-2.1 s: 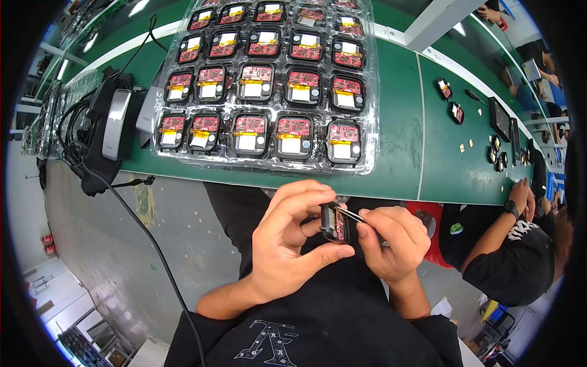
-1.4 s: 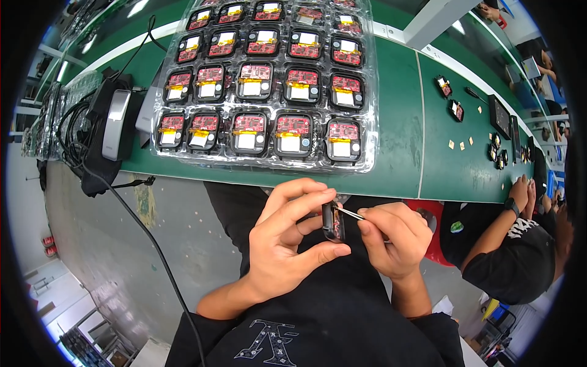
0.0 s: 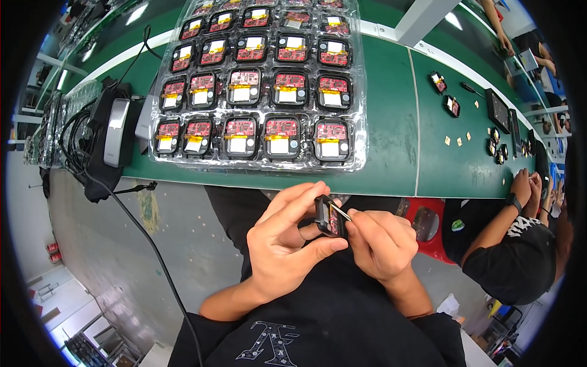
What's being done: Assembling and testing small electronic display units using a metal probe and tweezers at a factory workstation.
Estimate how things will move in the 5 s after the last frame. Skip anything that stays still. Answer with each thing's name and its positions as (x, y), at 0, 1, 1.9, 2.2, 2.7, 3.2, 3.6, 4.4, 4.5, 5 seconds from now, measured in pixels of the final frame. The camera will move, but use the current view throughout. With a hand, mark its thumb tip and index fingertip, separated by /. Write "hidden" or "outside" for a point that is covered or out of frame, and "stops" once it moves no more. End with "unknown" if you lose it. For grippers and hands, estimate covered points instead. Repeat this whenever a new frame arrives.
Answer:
metal tweezers: (343, 214) (437, 123) (434, 129) stops
black display unit with red circuit board: (329, 217) (295, 8) (288, 20) outside hidden hidden hidden outside outside outside
black display unit with red circuit board: (451, 106) (451, 106) (441, 112) stops
left hand: (345, 249)/(319, 182) (297, 8)/outside (292, 22)/(292, 6) outside unknown
right hand: (348, 221)/(355, 211) (428, 124)/(452, 110) (430, 124)/(443, 119) (427, 131)/(440, 125) stops

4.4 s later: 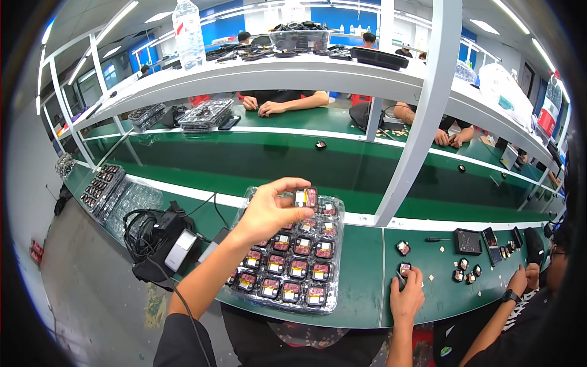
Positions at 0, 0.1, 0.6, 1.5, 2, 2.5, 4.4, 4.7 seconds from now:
black display unit with red circuit board: (305, 198) (308, 208) (312, 222) (314, 230) (315, 239) (308, 296) (300, 236) (305, 226)
left hand: (309, 214)/(308, 187) (311, 225)/(311, 197) (315, 239)/(315, 207) (317, 248)/(318, 216) (317, 256)/(316, 222) (304, 312)/(308, 277) (302, 254)/(307, 226) (302, 229)/(310, 218)

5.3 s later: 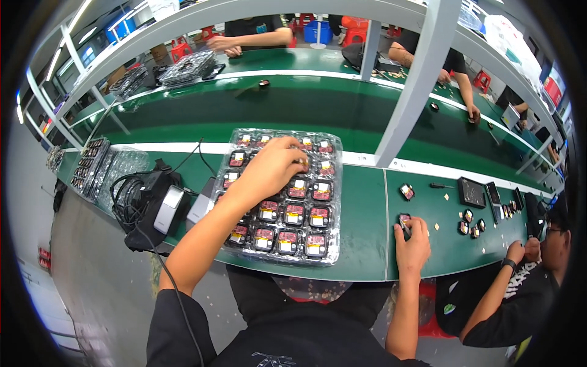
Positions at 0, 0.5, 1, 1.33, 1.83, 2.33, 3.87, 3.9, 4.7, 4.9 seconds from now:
metal tweezers: (405, 232) (393, 248) (375, 268) (358, 286) (345, 282) (345, 283) (338, 282) stops
black display unit with red circuit board: (405, 220) (356, 282) (332, 297) (325, 285) (329, 284) stops
left hand: (301, 166)/(303, 156) (347, 289)/(350, 252) (321, 289)/(344, 279) (319, 303)/(327, 264) (327, 299)/(328, 265) (328, 298)/(326, 263) (336, 298)/(328, 267) (337, 297)/(327, 267) (336, 296)/(322, 263) (337, 296)/(321, 263)
right hand: (401, 228)/(409, 225) (351, 298)/(371, 280) (348, 298)/(358, 281) (350, 292)/(360, 273) (352, 287)/(355, 280) (349, 287)/(353, 279) (349, 294)/(348, 282) stops

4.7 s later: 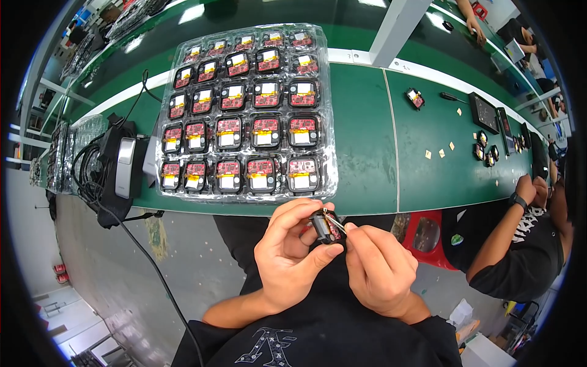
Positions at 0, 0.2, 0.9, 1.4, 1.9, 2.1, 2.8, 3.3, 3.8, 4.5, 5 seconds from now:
left hand: (342, 251)/(317, 203) (343, 252)/(316, 203) (339, 248)/(316, 206) (320, 243)/(308, 194) (334, 252)/(314, 201) (338, 253)/(315, 205) (313, 244)/(307, 197) (307, 242)/(307, 195) (318, 249)/(307, 198) (323, 252)/(311, 199) (326, 253)/(313, 200)

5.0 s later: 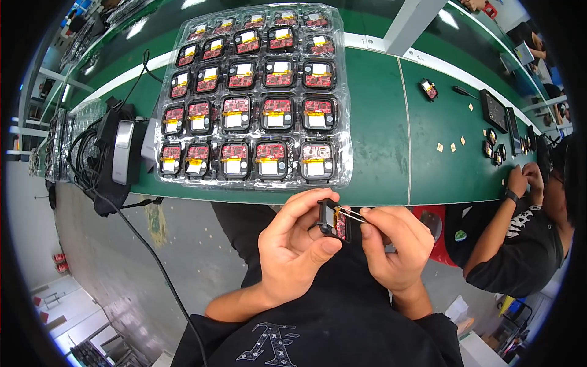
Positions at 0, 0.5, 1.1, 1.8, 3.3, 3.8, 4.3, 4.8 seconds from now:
metal tweezers: (355, 216) (354, 216) (352, 215) (401, 152) hidden (397, 194) (386, 259) (358, 211)
black display unit with red circuit board: (335, 220) (334, 221) (336, 222) (292, 114) (319, 45) stops
black display unit with red circuit board: (428, 89) (428, 89) (428, 89) (428, 89) (418, 119) (386, 169) (361, 226) (335, 211)
left hand: (340, 247)/(326, 189) (340, 245)/(325, 191) (344, 245)/(325, 191) (295, 129)/(288, 69) (381, 123)/(414, 100) outside (362, 261)/(351, 191) (336, 245)/(321, 179)
right hand: (364, 225)/(367, 213) (365, 224)/(368, 213) (362, 225)/(364, 213) (404, 161)/(403, 153) (411, 127)/(420, 122) (375, 185)/(387, 174) (347, 257)/(384, 231) (359, 221)/(368, 200)

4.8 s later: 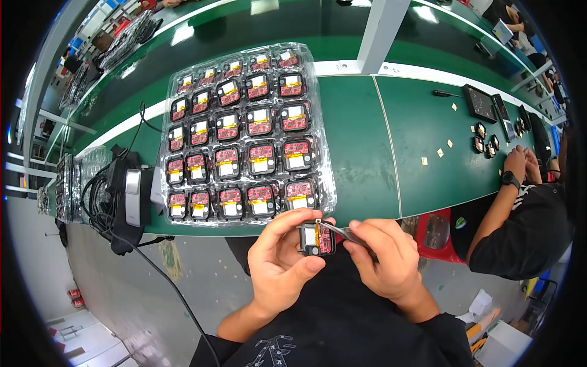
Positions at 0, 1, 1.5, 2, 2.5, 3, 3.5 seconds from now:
metal tweezers: (345, 233) (338, 231) (332, 232) (386, 171) (387, 173) (394, 162) hidden
black display unit with red circuit board: (317, 239) (317, 241) (312, 244) (157, 107) (181, 86) (187, 82) (186, 80)
left hand: (323, 266)/(306, 210) (322, 262)/(309, 213) (320, 266)/(302, 213) (156, 102)/(160, 88) (183, 80)/(181, 74) (182, 83)/(179, 78) (185, 81)/(180, 58)
right hand: (348, 241)/(351, 224) (352, 236)/(354, 226) (350, 235)/(349, 227) (390, 177)/(386, 170) (389, 178)/(386, 169) (401, 170)/(398, 161) (485, 139)/(489, 130)

